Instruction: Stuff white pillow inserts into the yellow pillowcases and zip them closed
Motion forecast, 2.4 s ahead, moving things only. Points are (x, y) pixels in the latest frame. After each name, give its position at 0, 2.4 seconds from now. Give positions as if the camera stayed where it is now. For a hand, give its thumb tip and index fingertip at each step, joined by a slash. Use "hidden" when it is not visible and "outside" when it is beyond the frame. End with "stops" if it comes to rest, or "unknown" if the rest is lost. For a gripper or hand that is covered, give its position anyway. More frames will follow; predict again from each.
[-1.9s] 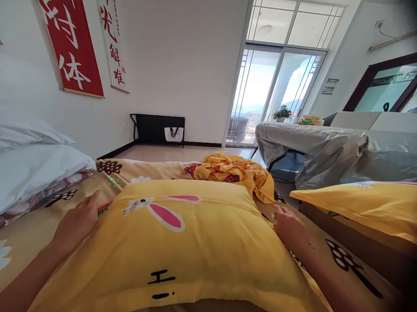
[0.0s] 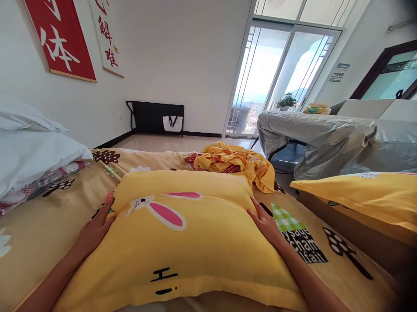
left hand: (109, 213)/(110, 201) (108, 213)/(123, 192)
right hand: (249, 210)/(249, 197) (274, 217)/(267, 206)

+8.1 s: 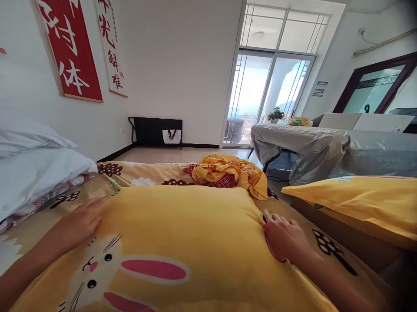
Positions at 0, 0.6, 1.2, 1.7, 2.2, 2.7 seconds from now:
left hand: (105, 211)/(113, 201) (182, 207)/(184, 198) (182, 206)/(185, 198) (183, 206)/(185, 198) stops
right hand: (263, 223)/(258, 215) (187, 212)/(185, 200) (187, 212)/(184, 200) (187, 211)/(184, 200) (199, 209)/(199, 198) (231, 220)/(232, 207)

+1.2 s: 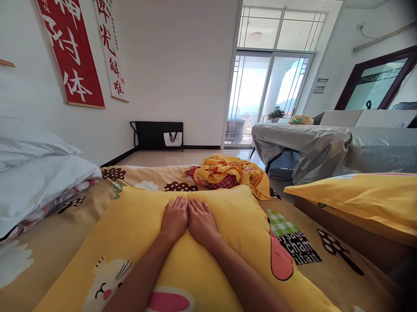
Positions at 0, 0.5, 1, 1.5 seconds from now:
right hand: (190, 215)/(187, 203) (190, 214)/(187, 203) (201, 211)/(201, 201) (234, 222)/(234, 209)

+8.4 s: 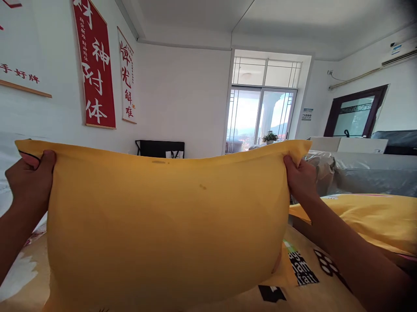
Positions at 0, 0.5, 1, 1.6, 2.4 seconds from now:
yellow bunny-print pillow: (166, 230) (161, 240) (170, 241) (164, 249) (161, 246)
left hand: (55, 158)/(47, 172) (63, 172)/(56, 177) (107, 172)/(108, 156) (156, 188)/(138, 195) (161, 186)/(136, 191)

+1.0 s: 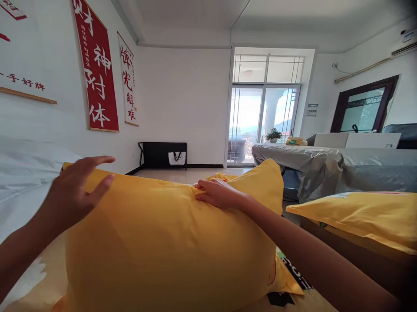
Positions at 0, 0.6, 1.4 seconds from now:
yellow bunny-print pillow: (173, 243) (167, 251) (163, 249)
left hand: (109, 176)/(110, 159) (158, 191)/(139, 197) (162, 188)/(138, 194)
right hand: (197, 197)/(198, 193) (223, 188)/(233, 195) (230, 179)/(244, 187)

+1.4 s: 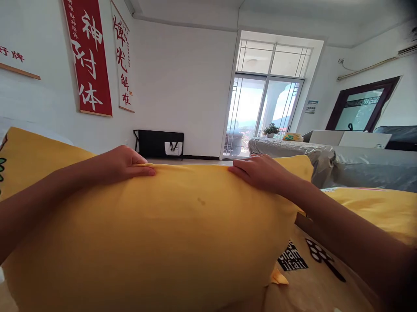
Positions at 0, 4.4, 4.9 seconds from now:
right hand: (228, 168)/(242, 177) (210, 182)/(211, 179) unknown

